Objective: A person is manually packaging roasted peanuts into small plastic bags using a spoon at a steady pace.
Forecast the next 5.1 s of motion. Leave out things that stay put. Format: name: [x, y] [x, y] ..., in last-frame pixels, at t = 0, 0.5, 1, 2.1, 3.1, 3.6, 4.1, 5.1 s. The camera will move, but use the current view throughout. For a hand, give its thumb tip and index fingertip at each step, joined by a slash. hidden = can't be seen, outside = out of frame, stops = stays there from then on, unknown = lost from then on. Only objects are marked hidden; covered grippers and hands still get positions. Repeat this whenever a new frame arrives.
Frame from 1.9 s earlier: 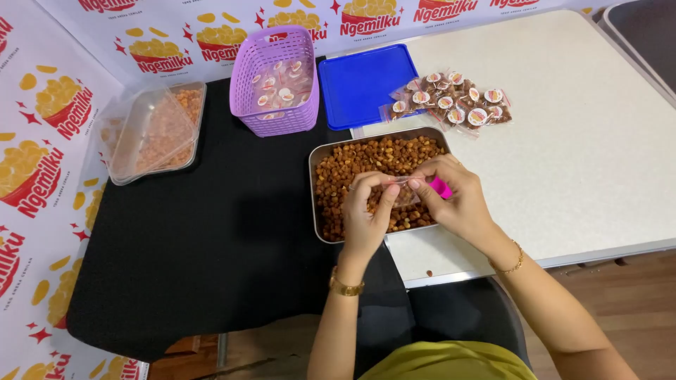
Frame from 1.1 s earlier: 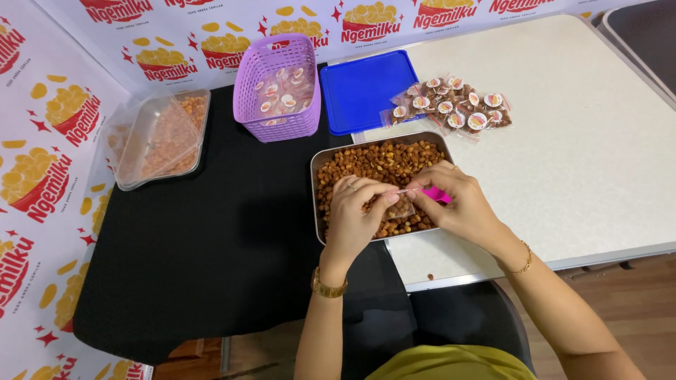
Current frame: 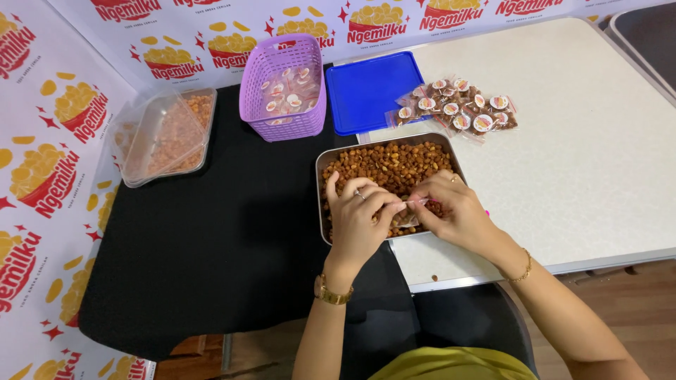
small clear bag of peanuts: [407, 214] [401, 228] [393, 234] [391, 241] [350, 129] [352, 74] [347, 75] [336, 52]
bunch of labeled peanut packets: [456, 108] [456, 108] [456, 108] [456, 108] [440, 97] [437, 98] [411, 86] [419, 98]
left hand: [402, 199]/[398, 202] [402, 208]/[398, 216] [405, 208]/[395, 210] [427, 246]/[411, 222] [362, 199]/[357, 184] [356, 117]/[351, 111] [357, 120]/[351, 111] [404, 146]/[430, 111]
right hand: [410, 203]/[411, 204] [417, 215]/[417, 215] [408, 214]/[411, 212] [413, 228]/[412, 227] [447, 123]/[477, 78] [451, 107]/[461, 90] [384, 109]/[389, 62] [458, 150]/[426, 126]

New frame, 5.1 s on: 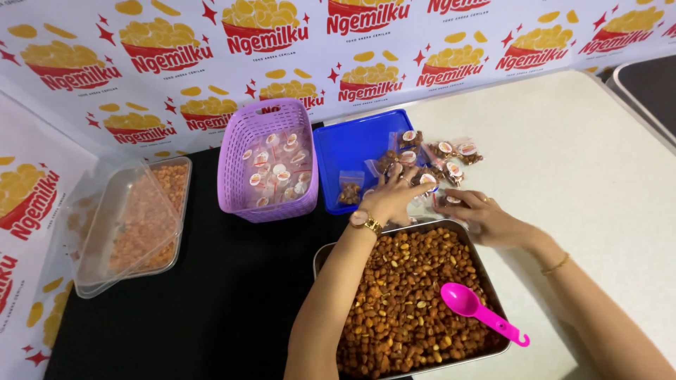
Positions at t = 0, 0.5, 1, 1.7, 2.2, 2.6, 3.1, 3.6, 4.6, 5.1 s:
purple plastic basket: [268, 160] [268, 160] [268, 160] [267, 157] [269, 158] [264, 163] [260, 167] [258, 171] [259, 174] [253, 171]
bunch of labeled peanut packets: [419, 172] [416, 173] [394, 168] [385, 168] [380, 179] [380, 179] [380, 179] [373, 182] stops
left hand: [405, 226]/[432, 185] [386, 184]/[398, 182] [364, 196]/[350, 168] [285, 208]/[276, 189] [285, 209]/[277, 202] [275, 209]/[268, 207] [274, 212]/[267, 211] [274, 226]/[264, 220] [284, 223]/[276, 224] [271, 221]/[265, 220]
right hand: [468, 234]/[431, 208] [440, 220]/[436, 203] [391, 200]/[386, 168] [442, 172]/[442, 150] [360, 223]/[348, 197] [438, 153]/[433, 136] [432, 132]/[431, 135] [388, 150]/[388, 134] [428, 177]/[418, 156] [418, 179]/[417, 156]

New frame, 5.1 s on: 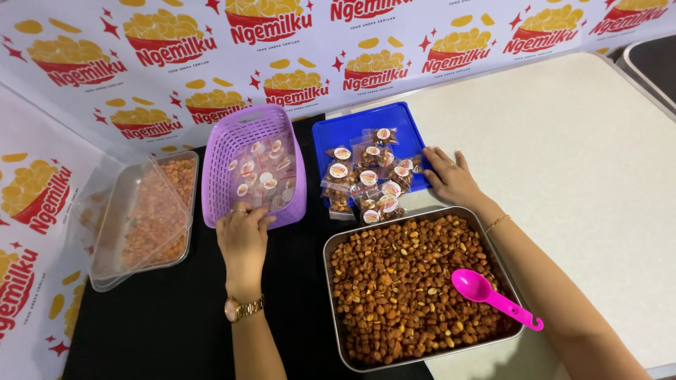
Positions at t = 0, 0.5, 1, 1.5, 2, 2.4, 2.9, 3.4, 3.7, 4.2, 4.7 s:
small clear zip bag with sticker: hidden hidden hidden hidden hidden hidden hidden hidden hidden [232, 169] [364, 238]
left hand: [275, 218]/[268, 217] [291, 217]/[280, 200] [323, 244]/[323, 245] [328, 257]/[325, 249] [328, 261]/[325, 253] [329, 262]/[327, 252] [329, 261]/[326, 243] [259, 169]/[264, 167] [249, 168]/[245, 170] [232, 162]/[228, 165] [341, 250]/[345, 243]
right hand: [424, 172]/[423, 148] [445, 152]/[445, 150] [443, 158]/[441, 155] [434, 168]/[434, 183] [431, 172]/[436, 185] [431, 172]/[437, 185] [432, 172]/[439, 186] [430, 172]/[436, 185] [427, 173]/[432, 186] [433, 172]/[435, 187] [454, 188]/[447, 183]

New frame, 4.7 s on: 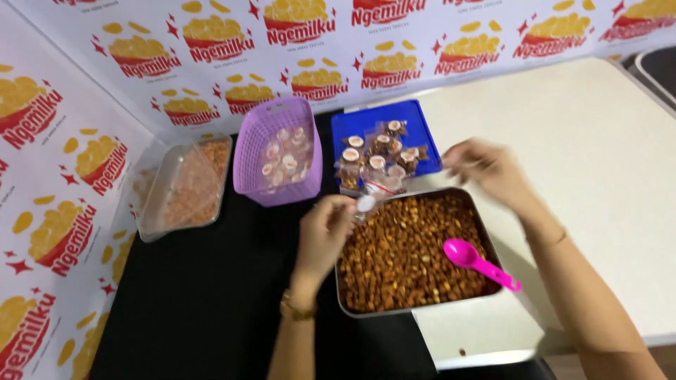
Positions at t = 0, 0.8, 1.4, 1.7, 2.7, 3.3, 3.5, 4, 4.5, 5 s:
pink plastic measuring spoon: [478, 263] [478, 263] [478, 263] [478, 263] [478, 263] [478, 263] [476, 265] [427, 295] [393, 301] [395, 286]
small clear zip bag with sticker: [370, 201] [397, 338] [430, 367] [431, 365] [439, 363] [423, 373] [403, 369] [373, 371] [369, 372] [359, 367]
left hand: [349, 208]/[353, 204] [381, 308]/[423, 287] [426, 353]/[443, 329] [414, 348]/[443, 334] [434, 357]/[450, 330] [433, 379]/[440, 365] outside/[413, 353] outside/[378, 355] outside/[368, 349] [377, 370]/[355, 342]
right hand: [452, 164]/[447, 159] [401, 316]/[395, 310] [433, 341]/[431, 339] [442, 348]/[440, 353] [452, 355]/[445, 353] [489, 319]/[485, 313] [487, 283]/[500, 269] [439, 296]/[431, 290] [400, 302]/[395, 294] [409, 279]/[401, 285]

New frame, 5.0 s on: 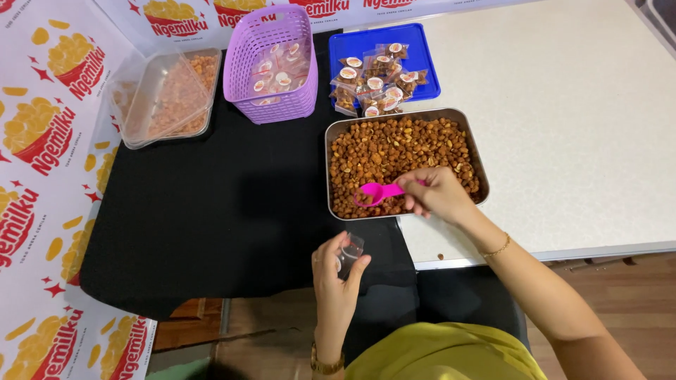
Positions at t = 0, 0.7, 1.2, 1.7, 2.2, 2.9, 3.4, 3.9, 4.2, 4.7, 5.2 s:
pink plastic measuring spoon: [388, 191] [402, 159] [386, 158] [399, 148] [394, 159] [405, 142] [378, 161] [394, 145] [392, 147] [386, 152] [392, 142]
small clear zip bag with sticker: [349, 255] [372, 180] [363, 180] [356, 181] [346, 185] [359, 183] [359, 186] [350, 185] [350, 183] [348, 182] [355, 182]
left hand: [365, 258]/[347, 235] [389, 188]/[363, 163] [382, 178]/[351, 159] [374, 181]/[346, 162] [364, 192]/[332, 163] [377, 187]/[344, 162] [377, 187]/[345, 163] [370, 185]/[332, 163] [369, 182]/[337, 163] [367, 183]/[333, 163] [375, 184]/[342, 164]
right hand: [402, 184]/[393, 191] [412, 149]/[406, 153] [388, 159]/[379, 150] [409, 139]/[400, 134] [403, 144]/[396, 149] [425, 117]/[414, 127] [381, 159]/[374, 158] [401, 135]/[394, 141] [398, 135]/[390, 141] [397, 138]/[387, 145] [409, 117]/[402, 127]

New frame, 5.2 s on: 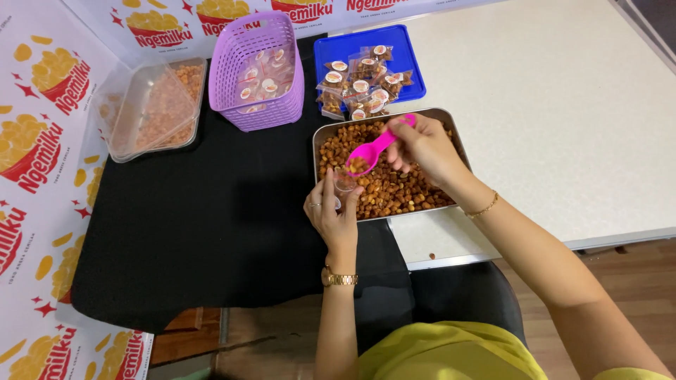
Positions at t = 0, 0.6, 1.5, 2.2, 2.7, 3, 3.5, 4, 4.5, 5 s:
pink plastic measuring spoon: [377, 146] [364, 157] [391, 140] [381, 161] [390, 142] [370, 153] [369, 156] [363, 166] [425, 187] [429, 192]
small clear zip bag with sticker: [342, 187] [344, 190] [335, 190] [338, 195] [343, 193] [345, 192] [342, 192] [339, 195] [329, 194] [372, 175]
left hand: [363, 188]/[329, 170] [365, 188]/[331, 170] [352, 189]/[323, 171] [358, 189]/[328, 172] [364, 190]/[330, 171] [365, 191]/[331, 172] [365, 189]/[331, 171] [361, 190]/[328, 172] [306, 188]/[324, 167] [348, 160]/[369, 150]
right hand: [392, 121]/[387, 131] [366, 144]/[361, 150] [392, 124]/[393, 138] [385, 146]/[382, 155] [406, 117]/[397, 129] [377, 135]/[372, 146] [378, 145]/[370, 147] [370, 164]/[361, 160] [430, 197]/[427, 194] [425, 192]/[422, 171]

